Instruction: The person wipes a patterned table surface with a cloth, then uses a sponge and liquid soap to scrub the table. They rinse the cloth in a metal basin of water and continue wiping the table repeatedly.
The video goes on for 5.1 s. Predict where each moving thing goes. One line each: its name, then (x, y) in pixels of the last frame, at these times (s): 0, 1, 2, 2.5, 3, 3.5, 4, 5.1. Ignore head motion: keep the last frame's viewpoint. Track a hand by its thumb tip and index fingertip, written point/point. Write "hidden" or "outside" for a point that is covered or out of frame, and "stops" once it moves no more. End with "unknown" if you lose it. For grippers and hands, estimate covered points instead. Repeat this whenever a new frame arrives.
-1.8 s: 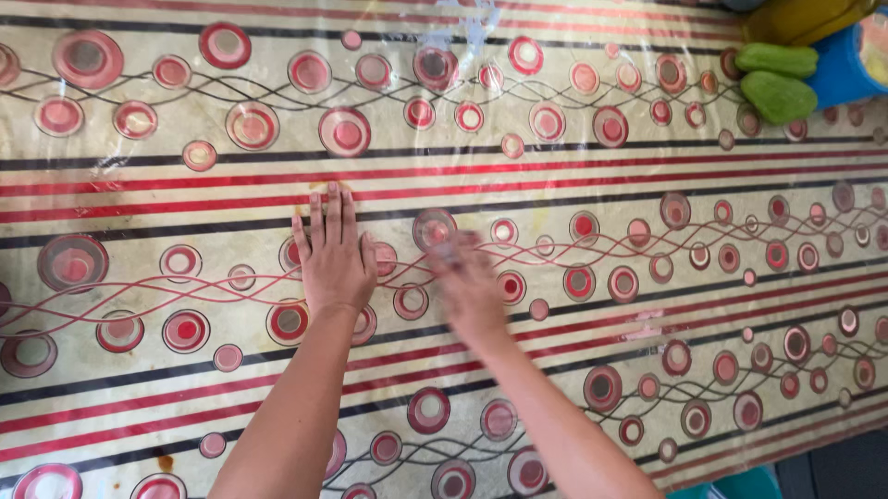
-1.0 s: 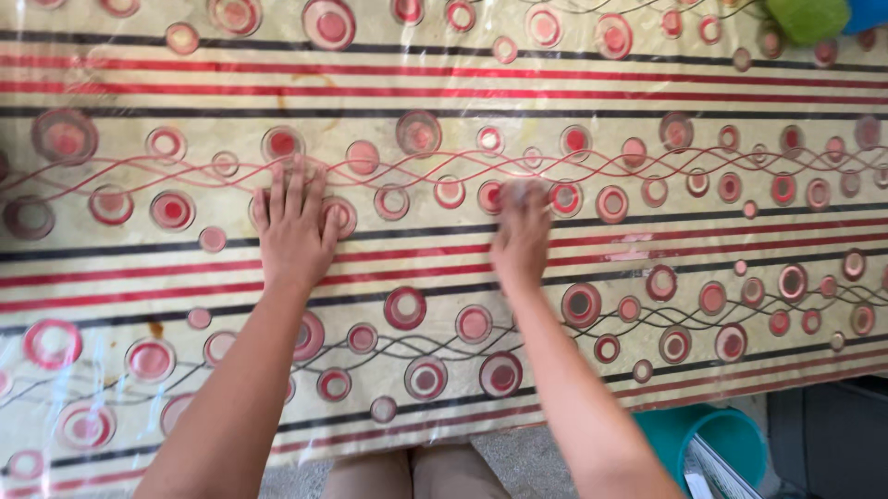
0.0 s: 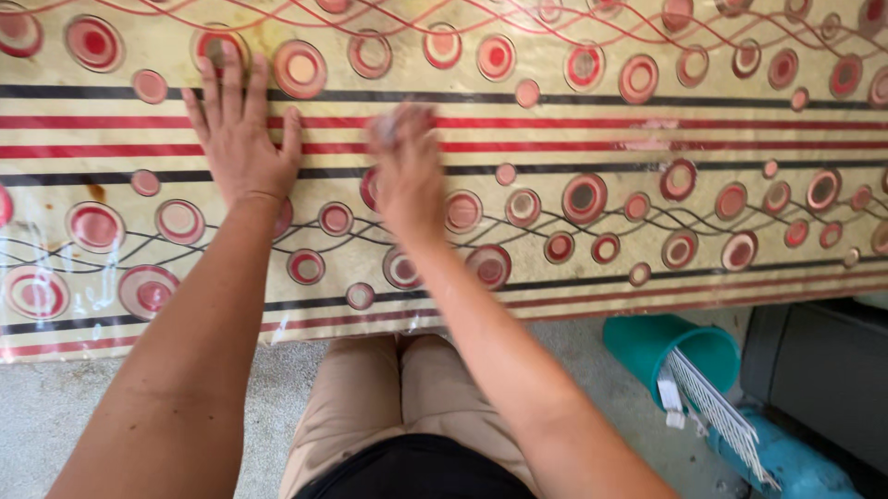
pink and white cloth: (394, 128) (518, 251) (295, 176) (451, 168) (289, 228) (217, 8) (451, 66) outside
left hand: (295, 109)/(259, 53) (289, 111)/(251, 58) (116, 167)/(111, 115) (104, 156)/(75, 95) (90, 150)/(80, 97) (83, 137)/(72, 84) (94, 84)/(31, 18) outside
right hand: (388, 163)/(377, 121) (497, 280)/(502, 236) (286, 210)/(272, 167) (430, 169)/(455, 139) (274, 256)/(261, 215) (220, 67)/outside (431, 90)/(439, 43) outside

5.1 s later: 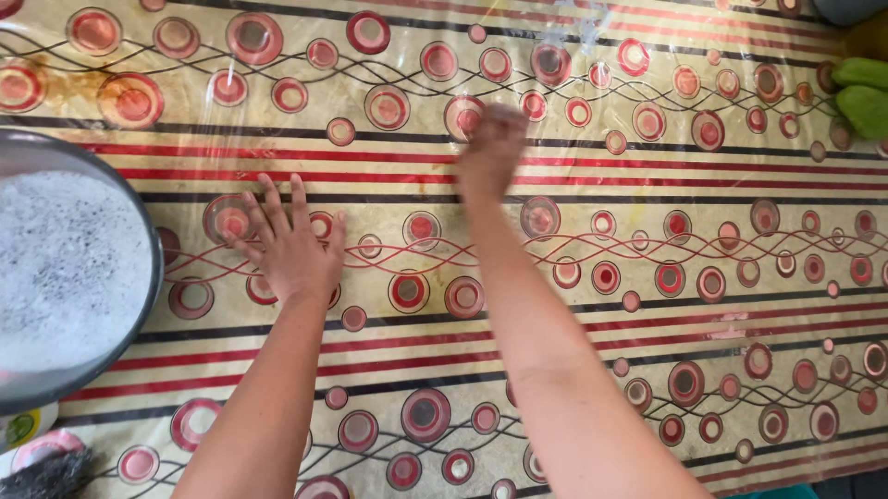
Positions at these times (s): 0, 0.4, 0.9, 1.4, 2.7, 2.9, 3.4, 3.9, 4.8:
pink and white cloth: (502, 125) (499, 216) (386, 81) (479, 6) (257, 2) (371, 17) (285, 175) (287, 190) (217, 426)
left hand: (340, 218)/(293, 176) (341, 193)/(297, 147) (342, 170)/(304, 124) (343, 144)/(304, 99) (329, 122)/(270, 73) (315, 125)/(269, 83) (293, 258)/(277, 216) (225, 393)/(212, 360) (155, 451)/(158, 424)
right hand: (489, 125)/(489, 114) (487, 247)/(476, 214) (382, 123)/(376, 77) (454, 31)/outside (277, 36)/(250, 8) (389, 52)/(357, 16) (312, 208)/(277, 182) (293, 219)/(265, 191) (241, 459)/(205, 438)

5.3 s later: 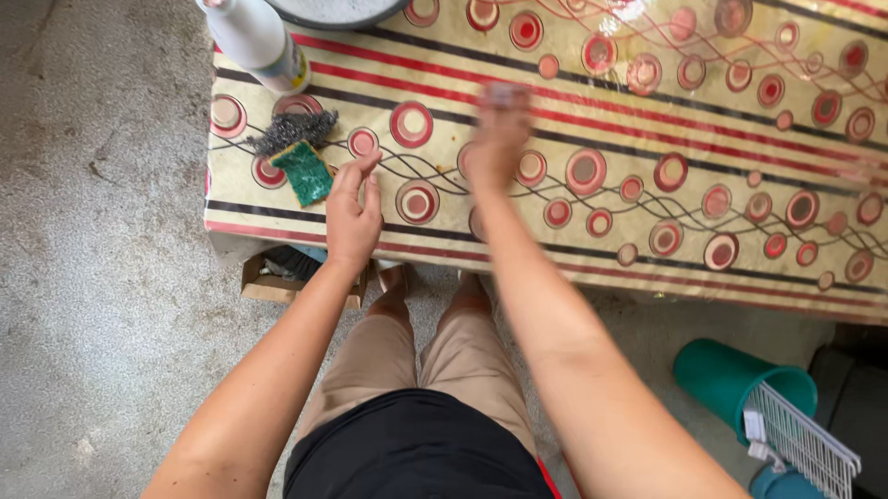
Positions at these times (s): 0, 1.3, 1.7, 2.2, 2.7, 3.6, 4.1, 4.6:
pink and white cloth: (504, 97) (579, 179) (307, 198) (319, 162) (162, 274) (176, 343) (124, 305) (165, 239)
green-yellow sponge with steel wool scrubber: (300, 157) (315, 174) (232, 193) (112, 250) (206, 295) (187, 251) (147, 235) (124, 110)
left hand: (371, 176)/(377, 157) (314, 189)/(298, 139) (225, 205)/(192, 169) (85, 263)/(63, 222) (181, 303)/(177, 267) (146, 258)/(165, 248) (96, 233)/(132, 208) (79, 97)/(115, 102)
right hand: (486, 106)/(514, 88) (550, 192)/(570, 156) (328, 220)/(313, 189) (365, 155)/(358, 125) (229, 288)/(197, 273) (270, 274)/(250, 255) (255, 285)/(254, 249) (266, 234)/(290, 223)

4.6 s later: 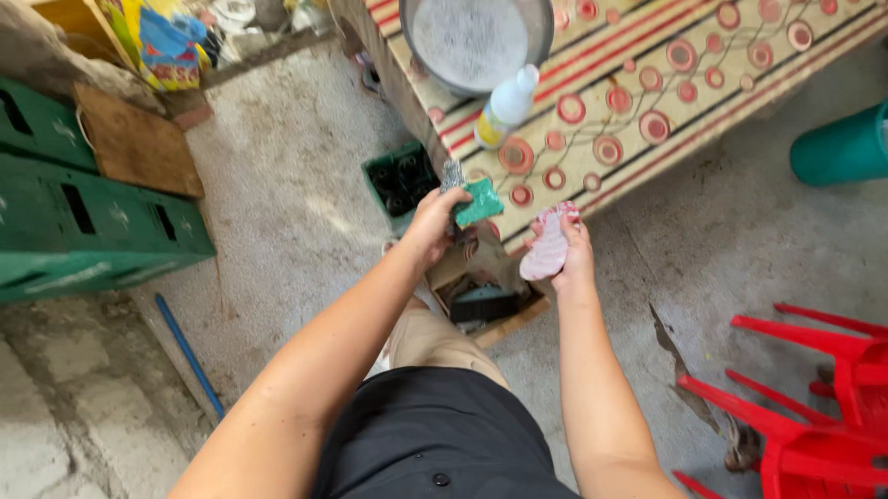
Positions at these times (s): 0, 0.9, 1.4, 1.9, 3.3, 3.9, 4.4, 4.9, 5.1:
pink and white cloth: (549, 243) (553, 204) (553, 204) (553, 204) (553, 204) (553, 204) (553, 204) (553, 204) hidden
green-yellow sponge with steel wool scrubber: (472, 197) (413, 98) (389, 83) (397, 112) (379, 111) (379, 173) (508, 309) (618, 392) (665, 431)
white bottle with yellow label: (506, 108) (510, 105) (505, 107) (524, 110) (484, 181) (561, 297) outside outside outside
gray basin of soapy water: (476, 35) (476, 35) (476, 35) (471, 42) (456, 63) (489, 147) (615, 328) (713, 458) outside
left hand: (467, 196)/(469, 194) (395, 75)/(422, 63) (373, 56)/(398, 49) (424, 66)/(426, 97) (406, 97)/(411, 114) (422, 173)/(430, 185) (546, 322)/(550, 338) (653, 421)/(647, 437) (712, 472)/(699, 482)
right hand: (565, 221)/(561, 212) (504, 100)/(536, 74) (503, 95)/(520, 87) (538, 88)/(551, 88) (507, 174)/(518, 172) (585, 304)/(597, 298) outside outside outside

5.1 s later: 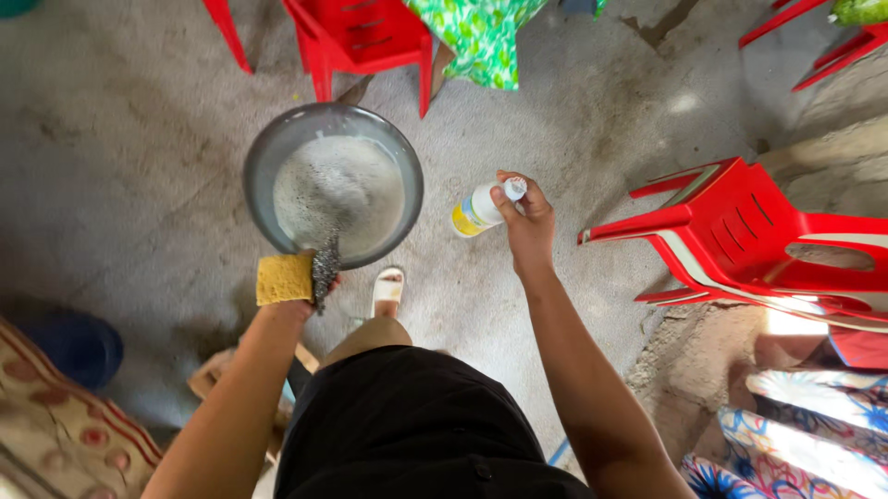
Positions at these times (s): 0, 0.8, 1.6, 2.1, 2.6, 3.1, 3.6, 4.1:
green-yellow sponge with steel wool scrubber: (297, 277) (418, 56) outside (504, 6) outside outside outside hidden
white bottle with yellow label: (486, 207) outside outside outside outside outside outside hidden
gray basin of soapy water: (333, 186) outside outside outside outside outside outside hidden
left hand: (311, 244)/(327, 253) (431, 20)/(445, 25) outside outside/(479, 4) outside (459, 37)/(458, 36) (371, 222)/(338, 216) (263, 373)/(239, 380)
right hand: (495, 192)/(500, 179) outside outside outside outside outside (393, 162)/(376, 162) (267, 324)/(255, 331)

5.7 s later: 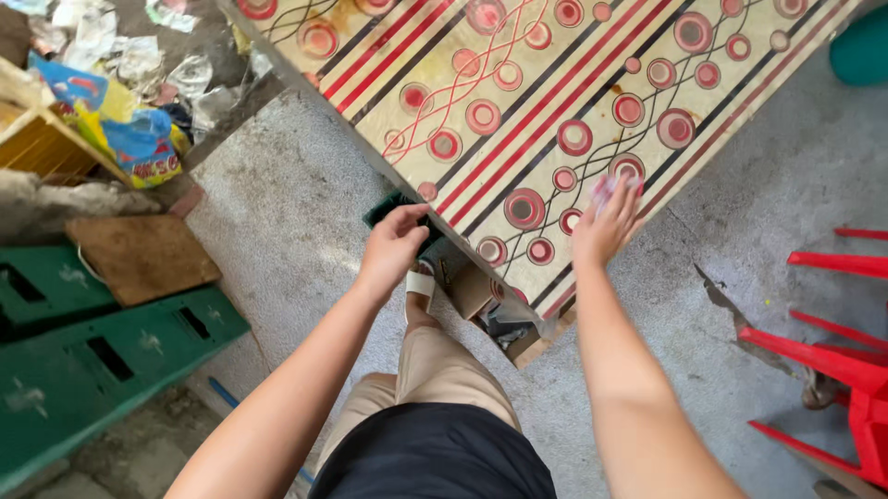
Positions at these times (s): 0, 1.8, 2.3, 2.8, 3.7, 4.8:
pink and white cloth: (610, 191) (438, 113) (486, 40) (563, 87) outside outside
left hand: (424, 231)/(428, 210) (324, 80)/(339, 62) (333, 86)/(346, 57) (299, 50)/(328, 45) outside outside
right hand: (591, 206)/(621, 179) (422, 172)/(441, 145) (477, 91)/(478, 81) (561, 123)/(582, 122) outside (472, 29)/(503, 17)

